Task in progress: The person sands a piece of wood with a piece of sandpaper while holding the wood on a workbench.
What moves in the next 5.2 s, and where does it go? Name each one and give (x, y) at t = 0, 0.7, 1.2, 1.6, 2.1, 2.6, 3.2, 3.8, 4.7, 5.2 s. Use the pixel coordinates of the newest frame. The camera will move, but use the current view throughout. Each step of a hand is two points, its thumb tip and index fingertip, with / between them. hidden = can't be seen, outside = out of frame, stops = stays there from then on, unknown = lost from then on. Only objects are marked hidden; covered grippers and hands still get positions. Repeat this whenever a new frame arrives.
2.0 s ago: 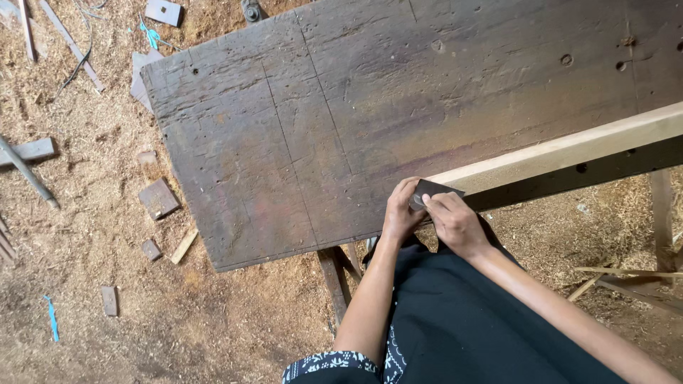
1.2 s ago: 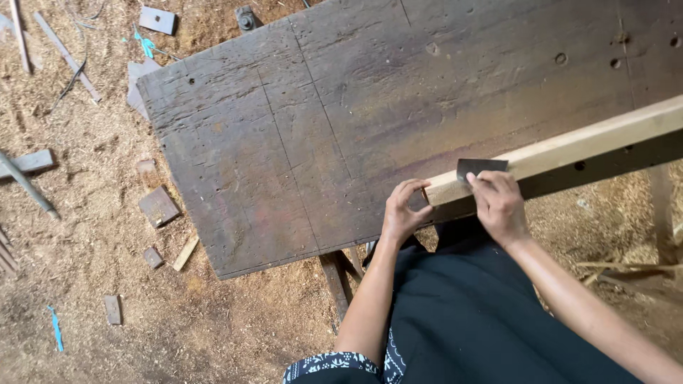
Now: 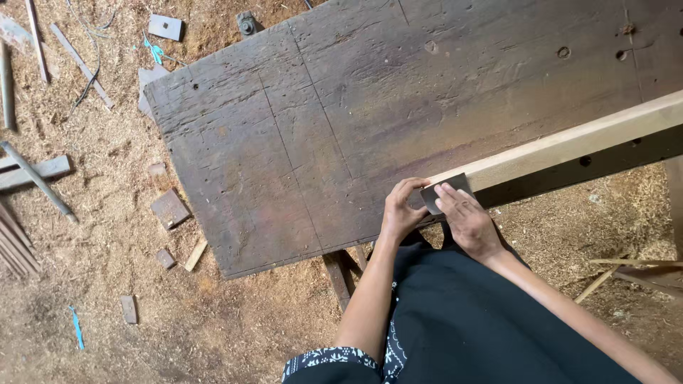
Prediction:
light wooden plank: (566, 145) (570, 143) (573, 143) (578, 141) (585, 133) (595, 139) (580, 145) stops
dark piece of sandpaper: (446, 192) (475, 178) (463, 185) (457, 187) (530, 157) (487, 180) (518, 170) (439, 193) (516, 170) (500, 173)
right hand: (447, 214)/(438, 199) (471, 195)/(462, 191) (472, 199)/(462, 192) (469, 202)/(459, 193) (515, 181)/(506, 171) (479, 198)/(469, 197) (514, 187)/(506, 176) (453, 206)/(445, 189) (497, 195)/(490, 179) (491, 192)/(484, 184)

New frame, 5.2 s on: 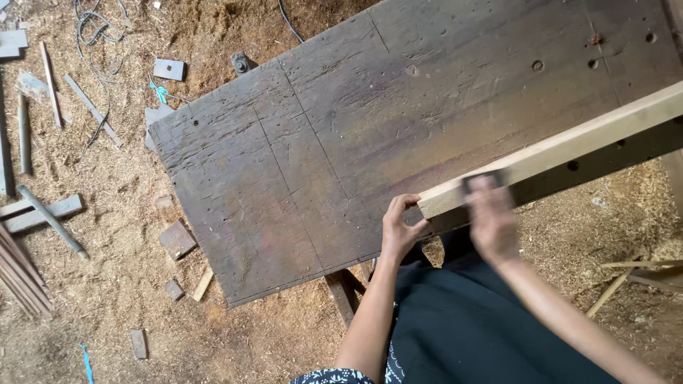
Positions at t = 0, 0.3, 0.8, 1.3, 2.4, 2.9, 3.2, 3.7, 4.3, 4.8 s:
light wooden plank: (557, 149) (557, 153) (557, 152) (550, 147) (518, 159) (523, 147) stops
dark piece of sandpaper: (483, 182) (481, 181) (430, 211) (477, 177) (431, 195) (463, 161) (425, 173) (451, 161) (451, 163) (417, 179)
left hand: (428, 219)/(417, 199) (432, 219)/(421, 199) (422, 221)/(417, 198) (417, 222)/(409, 201) (396, 223)/(387, 200) (391, 213)/(384, 190) (393, 210)/(385, 190) (396, 208)/(385, 190) (396, 210)/(390, 191) (395, 207)/(385, 189)
right hand: (477, 201)/(469, 194) (471, 197)/(479, 177) (443, 219)/(433, 216) (476, 192)/(468, 185) (438, 208)/(428, 196) (449, 177)/(439, 167) (431, 189)/(411, 180) (437, 177)/(430, 166) (447, 181)/(439, 180) (416, 191)/(409, 182)

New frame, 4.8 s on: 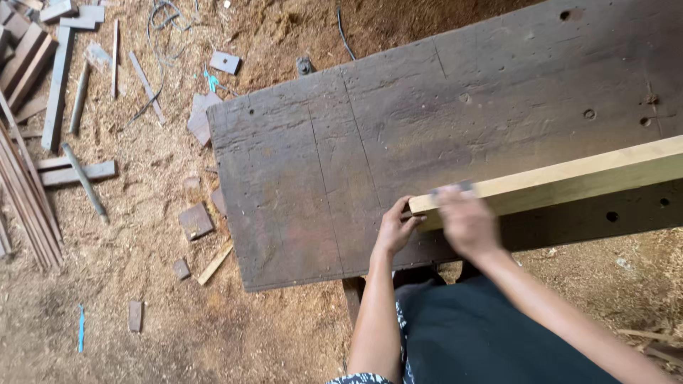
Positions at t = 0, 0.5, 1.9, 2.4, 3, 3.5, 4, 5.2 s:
light wooden plank: (561, 183) (554, 181) (544, 187) (542, 197) (542, 198) (556, 203) (576, 203) (552, 199)
dark piece of sandpaper: (451, 192) (552, 168) (466, 197) (438, 219) (479, 212) (579, 200) (681, 181) (475, 217)
left hand: (422, 218)/(415, 199) (418, 220)/(414, 197) (415, 226)/(411, 201) (422, 235)/(417, 210) (419, 241)/(416, 213) (455, 242)/(440, 210) (476, 249)/(459, 218) (449, 253)/(430, 220)
right hand: (449, 203)/(443, 195) (541, 173)/(537, 170) (463, 211)/(451, 196) (448, 230)/(428, 215) (480, 234)/(456, 224) (555, 214)/(542, 195) (657, 190)/(645, 174) (480, 237)/(461, 221)

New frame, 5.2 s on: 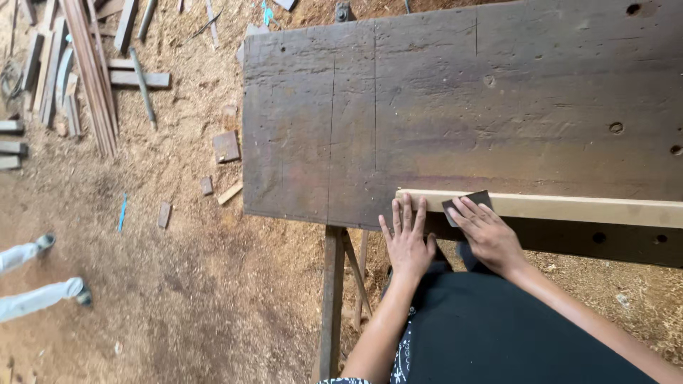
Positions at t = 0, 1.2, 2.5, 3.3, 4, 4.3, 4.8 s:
light wooden plank: (553, 208) (566, 192) (557, 195) (568, 203) (580, 207) (579, 197) (538, 203)
dark piece of sandpaper: (467, 206) (429, 181) (637, 194) (646, 191) outside (618, 187) (634, 193)
left hand: (433, 235)/(422, 198) (412, 199)/(412, 180) (413, 183)/(395, 173) (427, 197)/(388, 185) (524, 220)/(531, 189) (535, 204)/(542, 170) (490, 213)/(499, 188)
right hand: (466, 227)/(453, 207) (417, 199)/(413, 179) (625, 218)/(615, 193) (633, 214)/(633, 188) outside/(670, 199) (611, 197)/(596, 186) (619, 216)/(603, 196)

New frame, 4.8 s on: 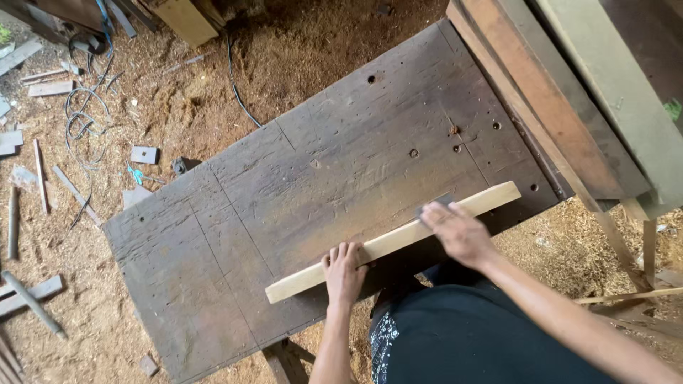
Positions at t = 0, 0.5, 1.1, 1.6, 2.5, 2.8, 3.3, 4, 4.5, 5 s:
light wooden plank: (393, 241) (385, 235) (399, 244) (401, 234) (393, 241) (393, 238) (388, 231) (382, 222) (388, 232) (387, 232)
dark piece of sandpaper: (435, 208) (464, 186) (461, 197) (460, 198) (437, 211) (406, 230) (425, 210) (416, 197) (422, 212) (473, 178)
left hand: (365, 267)/(359, 246) (377, 244)/(355, 225) (391, 255)/(373, 239) (405, 265)/(383, 219) (383, 266)/(377, 223) (386, 262)/(378, 217) (388, 249)/(381, 225) (388, 241)/(369, 216) (381, 254)/(374, 225) (379, 257)/(373, 226)
right hand: (437, 229)/(421, 219) (463, 201)/(453, 185) (454, 212)/(443, 199) (455, 212)/(443, 197) (441, 228)/(430, 219) (407, 247)/(399, 235) (414, 224)/(411, 217) (420, 205)/(418, 197) (413, 215)/(411, 216) (456, 188)/(462, 200)

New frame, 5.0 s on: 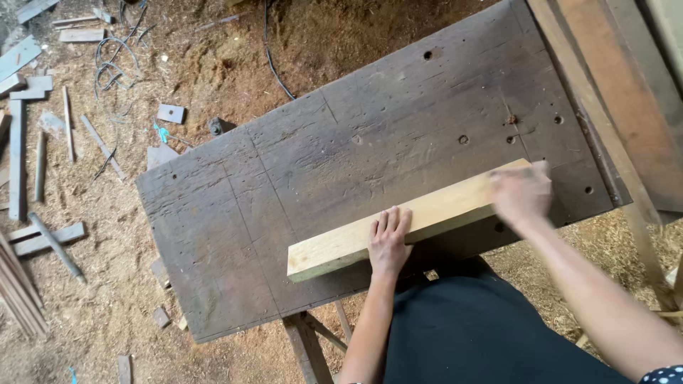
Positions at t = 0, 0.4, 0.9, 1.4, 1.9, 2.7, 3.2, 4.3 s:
light wooden plank: (420, 219) (420, 227) (421, 241) (427, 224) (419, 234) (425, 228) (416, 232) (391, 242)
dark piece of sandpaper: (519, 173) (469, 193) (480, 223) (410, 235) (374, 241) (458, 183) (438, 207) (306, 273)
left hand: (408, 243)/(407, 212) (414, 256)/(408, 215) (408, 271)/(406, 233) (364, 285)/(346, 256) (358, 295)/(343, 257) (367, 299)/(344, 250) (346, 273)/(336, 260) (286, 274)/(299, 268)
right hand: (499, 182)/(502, 194) (464, 204)/(461, 198) (482, 240)/(474, 224) (402, 250)/(400, 239) (371, 245)/(369, 244) (444, 190)/(445, 194) (427, 221)/(423, 207) (305, 289)/(291, 277)

